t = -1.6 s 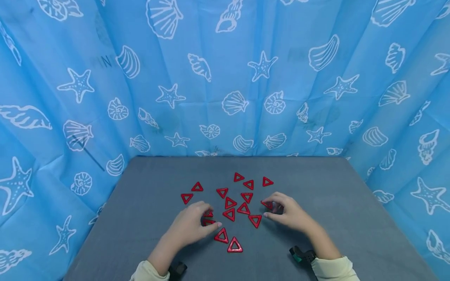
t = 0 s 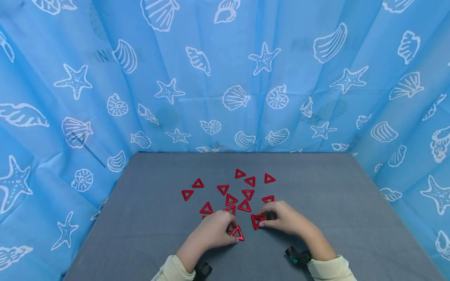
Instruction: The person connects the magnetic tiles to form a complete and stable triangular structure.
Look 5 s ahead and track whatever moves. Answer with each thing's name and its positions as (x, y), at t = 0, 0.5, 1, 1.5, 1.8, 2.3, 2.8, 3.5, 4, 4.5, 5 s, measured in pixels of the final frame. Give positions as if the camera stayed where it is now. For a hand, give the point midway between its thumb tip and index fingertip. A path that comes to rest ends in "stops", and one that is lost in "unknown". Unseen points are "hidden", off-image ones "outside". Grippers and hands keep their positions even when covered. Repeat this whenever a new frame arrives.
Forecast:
red triangular magnetic tile: (258, 222) (252, 226) (247, 227) (248, 226) (248, 226) (247, 226) (247, 226) stops
red triangular magnetic tile: hidden hidden hidden (223, 233) (222, 233) (222, 231) (226, 232) (226, 223) (232, 225) (238, 228) (239, 230)
left hand: (242, 236) (244, 234) (245, 233) (232, 225) (226, 231) (227, 233) (231, 232) (233, 227) (238, 229) (243, 231) (244, 233)
right hand: (262, 222) (257, 227) (252, 228) (255, 224) (256, 224) (255, 224) (254, 225) (254, 227) (253, 226) stops

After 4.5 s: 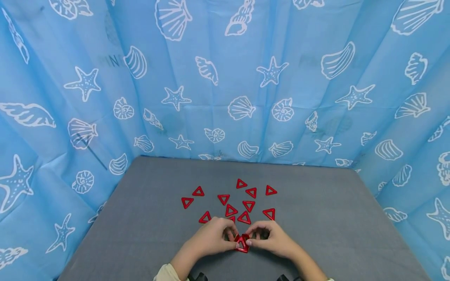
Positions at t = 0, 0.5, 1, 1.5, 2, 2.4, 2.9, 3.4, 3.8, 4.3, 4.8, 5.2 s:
red triangular magnetic tile: (269, 214) (269, 214) (269, 214) (269, 214) (269, 214) (269, 214) (269, 214) (269, 214) (269, 213) (272, 217) (269, 228) (267, 234)
right hand: (252, 237) (250, 239) (250, 239) (251, 240) (251, 240) (250, 241) (250, 240) (268, 214) (274, 211) (276, 217) (275, 228) (271, 234)

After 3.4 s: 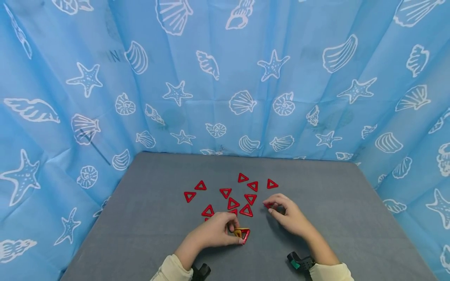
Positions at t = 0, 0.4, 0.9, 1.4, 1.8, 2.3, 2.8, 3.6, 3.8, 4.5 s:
red triangular magnetic tile: (270, 205) (271, 206) (274, 209) (271, 221) (268, 226) (256, 233) (252, 234) (247, 233) (245, 232) (246, 236)
right hand: (269, 207) (275, 204) (277, 210) (276, 220) (273, 226) (260, 234) (258, 235) (251, 234) (250, 234) (250, 237)

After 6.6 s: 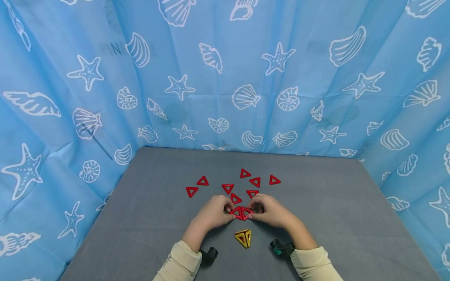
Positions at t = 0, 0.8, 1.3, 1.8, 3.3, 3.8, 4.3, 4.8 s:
red triangular magnetic tile: (209, 217) (209, 217) (215, 218) (215, 219) (215, 219) (217, 222) (225, 211) (231, 211)
left hand: (239, 215) (220, 214) (218, 219) (218, 215) (215, 215) (218, 216) (227, 208) (233, 209)

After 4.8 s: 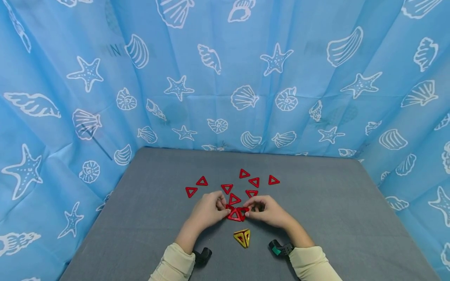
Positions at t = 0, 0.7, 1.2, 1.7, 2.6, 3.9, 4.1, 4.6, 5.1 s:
red triangular magnetic tile: (243, 212) (241, 211) (241, 212) (241, 212) (233, 212) hidden hidden hidden hidden
red triangular magnetic tile: (251, 194) (251, 194) (251, 194) (251, 194) (251, 195) (245, 212) (242, 214) stops
left hand: (232, 209) (237, 212) (241, 216) (243, 216) (236, 218) stops
right hand: (249, 211) (247, 211) (247, 212) (248, 212) (257, 196) (252, 213) (250, 213) (252, 215) (246, 213)

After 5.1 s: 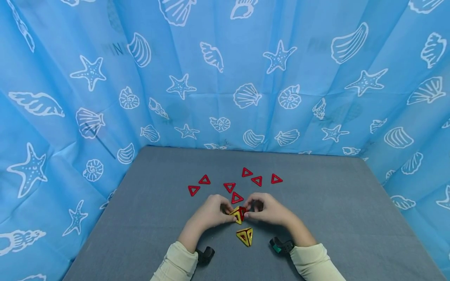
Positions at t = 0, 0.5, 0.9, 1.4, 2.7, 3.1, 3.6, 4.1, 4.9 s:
red triangular magnetic tile: (237, 198) (237, 198) (237, 198) (237, 198) (237, 199) (236, 201) (235, 204) (230, 205) (231, 202)
left hand: (240, 217) (241, 216) (242, 216) (242, 217) (220, 202) (222, 201) (226, 206) (229, 207) (199, 190)
right hand: (249, 212) (245, 212) (244, 213) (244, 213) (243, 200) (243, 202) (241, 203) (237, 203) (236, 201)

